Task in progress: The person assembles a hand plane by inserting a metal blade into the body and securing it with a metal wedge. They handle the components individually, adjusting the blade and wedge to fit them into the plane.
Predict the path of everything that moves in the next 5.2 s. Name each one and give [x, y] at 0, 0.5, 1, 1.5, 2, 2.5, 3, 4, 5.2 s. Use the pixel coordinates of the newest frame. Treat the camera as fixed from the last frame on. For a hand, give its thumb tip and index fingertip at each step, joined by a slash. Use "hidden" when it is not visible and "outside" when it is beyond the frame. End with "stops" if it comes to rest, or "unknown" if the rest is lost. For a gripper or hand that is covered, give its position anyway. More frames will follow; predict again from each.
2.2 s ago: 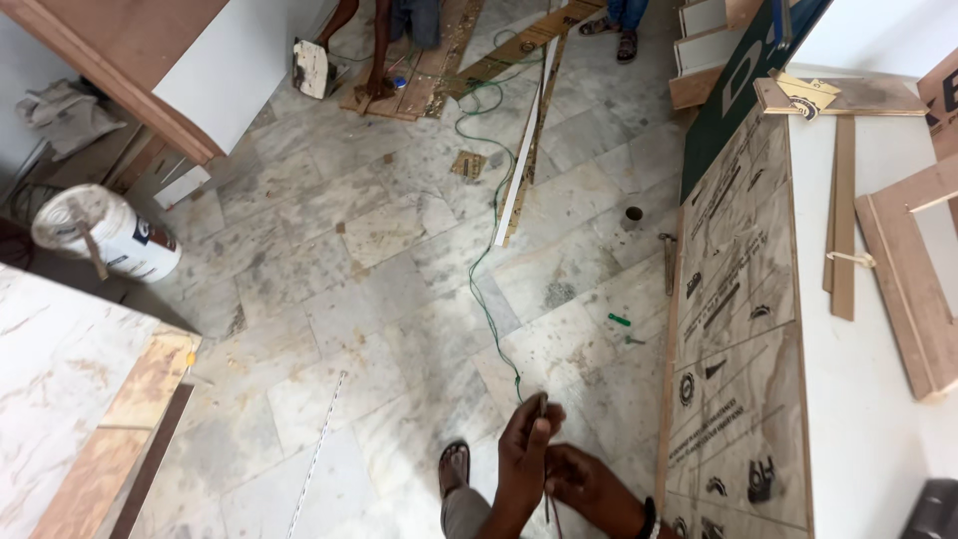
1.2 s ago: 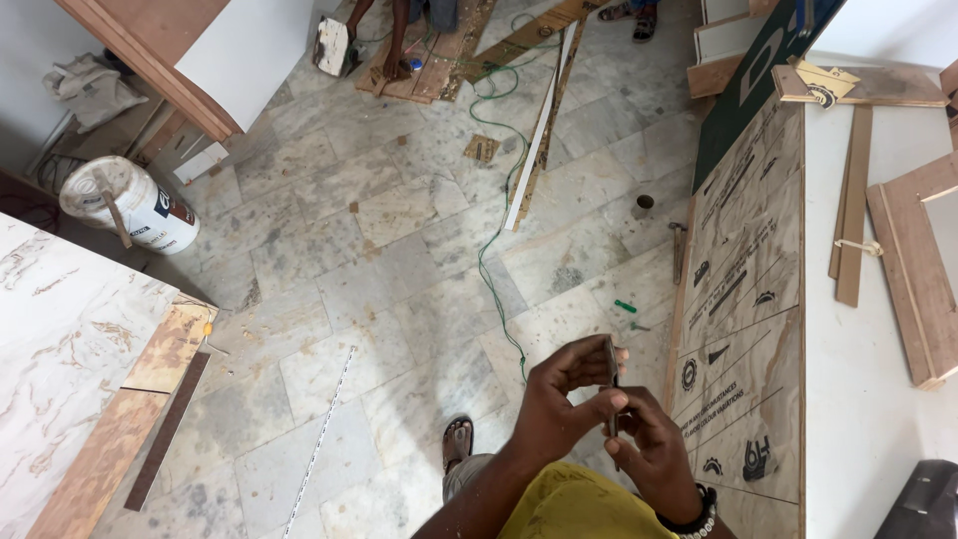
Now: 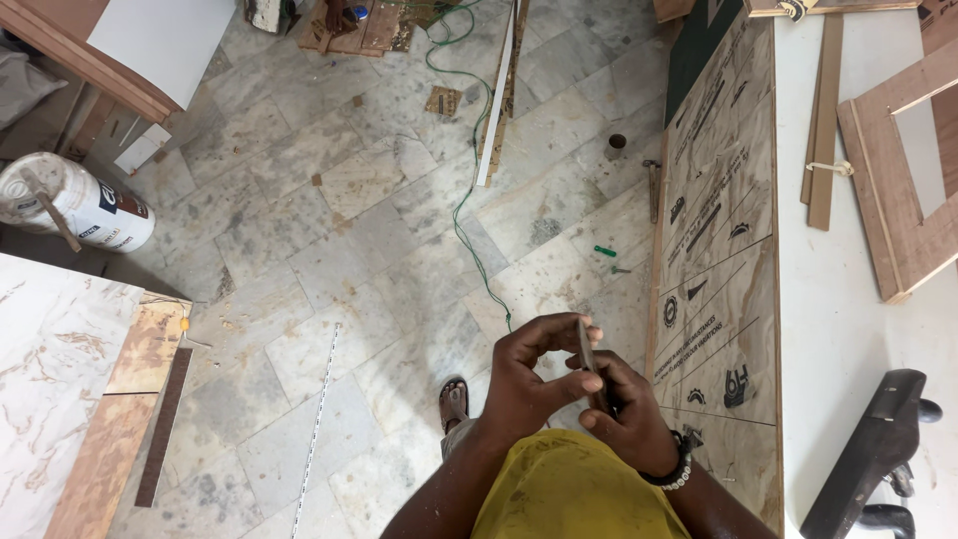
slotted steel plane blade with chipbreaker: [590, 368] [597, 373] [613, 379] [611, 375] [581, 358] [606, 375] [660, 364] [610, 402] [594, 409]
metal wedge (lever cap) with red label: hidden hidden hidden hidden hidden hidden hidden outside [636, 453]
left hand: [596, 384]/[582, 320] [599, 380]/[591, 325] [600, 346]/[602, 327] [581, 335]/[644, 335] [587, 325]/[591, 324] [629, 329]/[634, 334] [691, 398]/[657, 356] [648, 345]/[646, 383] [619, 358]/[643, 386]
right hand: [581, 413]/[573, 366] [573, 410]/[570, 385] [630, 402]/[574, 414] [640, 401]/[581, 432] [584, 405]/[587, 387] [618, 370]/[600, 382] [608, 333]/[633, 338] outside [636, 471]/[622, 455]

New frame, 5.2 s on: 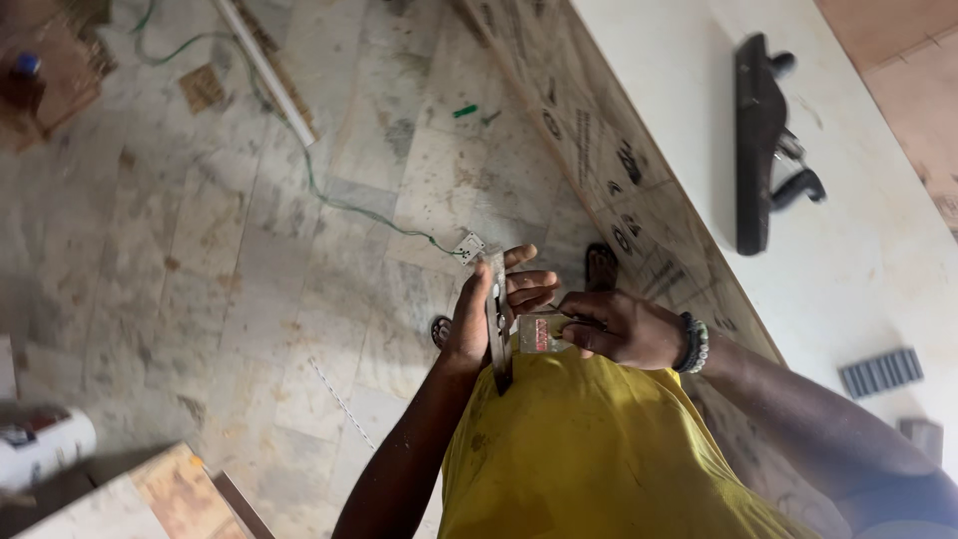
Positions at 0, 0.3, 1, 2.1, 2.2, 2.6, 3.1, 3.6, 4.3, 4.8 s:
slotted steel plane blade with chipbreaker: [498, 319] [486, 327] [487, 334] [495, 350] [488, 353] [484, 320] [471, 284] [467, 277] [473, 290] [422, 323]
metal wedge (lever cap) with red label: [551, 332] [521, 329] [519, 335] [524, 338] [521, 332] [519, 317] [843, 140] [847, 235] [838, 227] hidden
left hand: [476, 263]/[529, 252] [462, 276]/[509, 251] [462, 283]/[507, 256] [485, 273]/[530, 262] [488, 278]/[530, 261] [471, 254]/[500, 229] [440, 257]/[445, 244] [455, 249]/[455, 232] [429, 274]/[454, 240] [392, 313]/[412, 288]
right hand: [572, 334]/[557, 326] [538, 325]/[516, 314] [540, 327]/[511, 313] [537, 331]/[537, 327] [535, 325]/[525, 318] [534, 296]/[536, 314] [791, 146]/[813, 144] [816, 233]/[865, 238] [807, 227]/[853, 239] [849, 236]/[880, 213]

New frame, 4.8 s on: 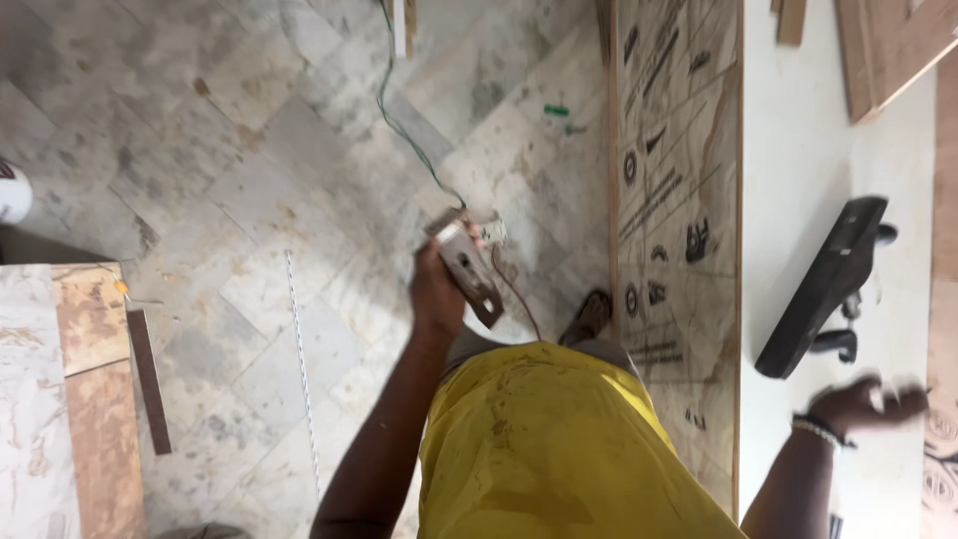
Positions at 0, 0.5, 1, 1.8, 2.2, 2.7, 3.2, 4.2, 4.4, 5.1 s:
slotted steel plane blade with chipbreaker: [467, 266] [523, 308] [502, 262] [548, 219] [546, 222] [538, 221] [540, 228] [460, 325] [477, 365] [528, 452]
left hand: [447, 242]/[471, 229] [513, 279]/[531, 283] [514, 259]/[514, 264] [563, 211]/[558, 220] [562, 212]/[557, 219] [554, 210]/[549, 217] [548, 210]/[553, 220] [466, 328]/[475, 305] [476, 356]/[482, 332] [534, 414]/[545, 400]
right hand: [876, 374]/[917, 366] [529, 330]/[533, 306] [533, 259]/[533, 254] [535, 271]/[535, 278] [543, 259]/[550, 255] [537, 260]/[539, 258] [555, 243]/[554, 245] [444, 352]/[476, 320] [470, 381]/[462, 356] [522, 478]/[485, 434]

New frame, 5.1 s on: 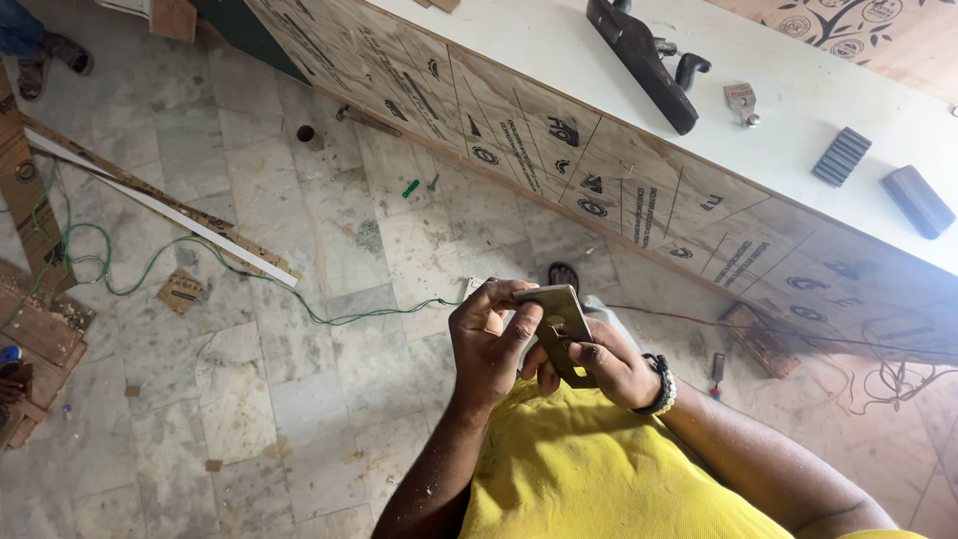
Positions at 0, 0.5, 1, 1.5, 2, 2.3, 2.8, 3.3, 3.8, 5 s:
slotted steel plane blade with chipbreaker: [563, 332] [616, 195] [789, 67] [774, 41] [770, 35] [804, 23] [814, 43] [815, 34] outside [618, 107]
black hand plane body: [641, 57] [641, 57] [641, 57] [641, 57] [641, 57] [641, 57] [678, 112] [665, 140] [665, 121] [541, 212]
left hand: [536, 307]/[532, 293] [590, 168]/[580, 162] [765, 24]/[762, 44] [749, 7]/[748, 17] outside/[750, 4] [771, 2]/[752, 18] [740, 46]/[675, 68] [715, 74]/[678, 74] [718, 38]/[694, 34] [545, 176]/[551, 155]
right hand: [574, 347]/[535, 360] [635, 198]/[616, 200] [802, 72]/[769, 86] [797, 58]/[781, 66] [792, 47]/[754, 58] outside/[759, 58] [830, 27]/[795, 44] [837, 30]/[791, 43] outside [657, 143]/[608, 90]

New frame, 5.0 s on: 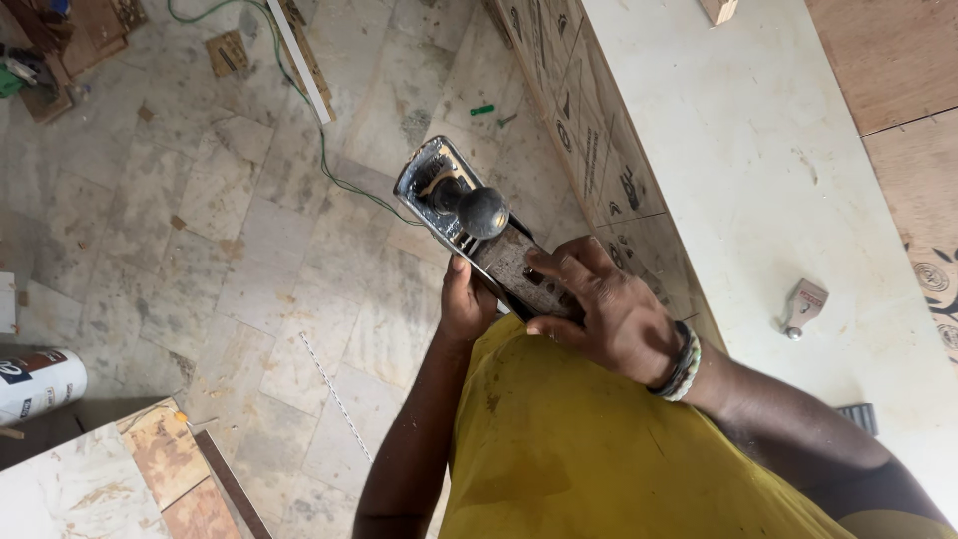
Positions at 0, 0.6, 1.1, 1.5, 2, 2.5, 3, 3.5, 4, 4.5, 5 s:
slotted steel plane blade with chipbreaker: [530, 277] [538, 280] [567, 303] [551, 304] [559, 294] [567, 316] [574, 336] [575, 330] [568, 330] [517, 291] [502, 276]
black hand plane body: [491, 247] [499, 253] [508, 275] [495, 280] [513, 263] [546, 260] [544, 234] [542, 230] [534, 229] [451, 275] [437, 277]
left hand: [468, 257]/[496, 235] [468, 263]/[500, 232] [523, 295]/[517, 270] [514, 290]/[503, 273] [548, 279]/[483, 218] [590, 302]/[533, 234] [594, 273]/[536, 229] [585, 268]/[536, 221] [578, 278]/[538, 221] [468, 257]/[482, 219] [457, 278]/[410, 221]
right hand: [533, 334]/[534, 255] [541, 332]/[535, 254] [559, 281]/[545, 244] [542, 272]/[524, 257] [547, 319]/[538, 265] [576, 303]/[561, 278] [585, 326]/[559, 251] [581, 314]/[559, 246] [577, 316]/[553, 251] [525, 313]/[492, 263] [513, 304]/[482, 258]

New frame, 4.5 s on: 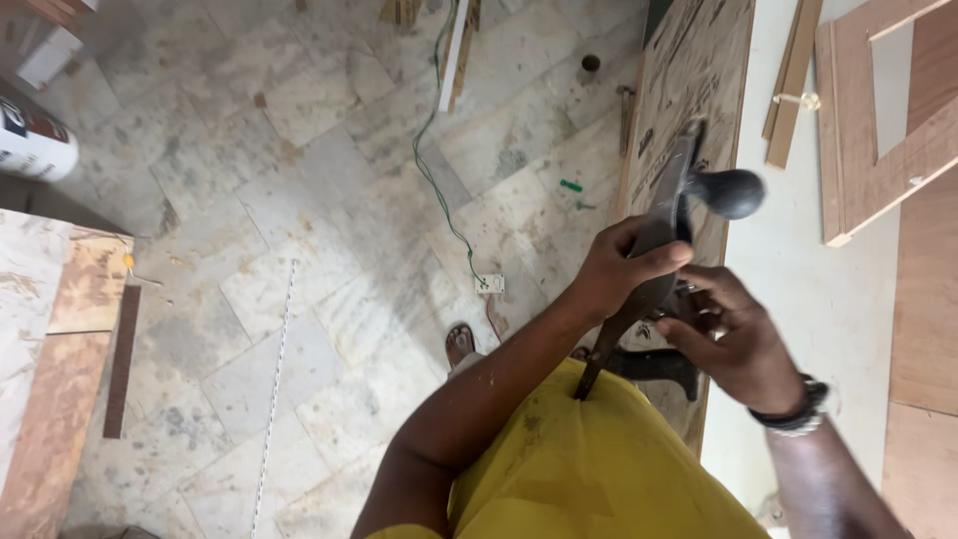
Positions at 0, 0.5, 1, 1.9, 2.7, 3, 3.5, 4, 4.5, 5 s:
slotted steel plane blade with chipbreaker: [681, 304] [679, 286] [697, 293] [697, 291] [658, 309] [656, 316] [652, 315] [653, 308] stops
left hand: [687, 250]/[683, 239] [669, 257]/[633, 200] [698, 277]/[662, 197] [688, 271]/[657, 202] [661, 273]/[680, 222] [665, 278]/[684, 217] [665, 277]/[681, 218] [660, 272]/[672, 222] stops
right hand: [669, 326]/[678, 271] [660, 314]/[665, 264] [670, 314]/[680, 261] [667, 314]/[689, 250] [659, 327]/[681, 266] [646, 346]/[679, 265] [643, 346]/[671, 268] [647, 337]/[669, 260] stops

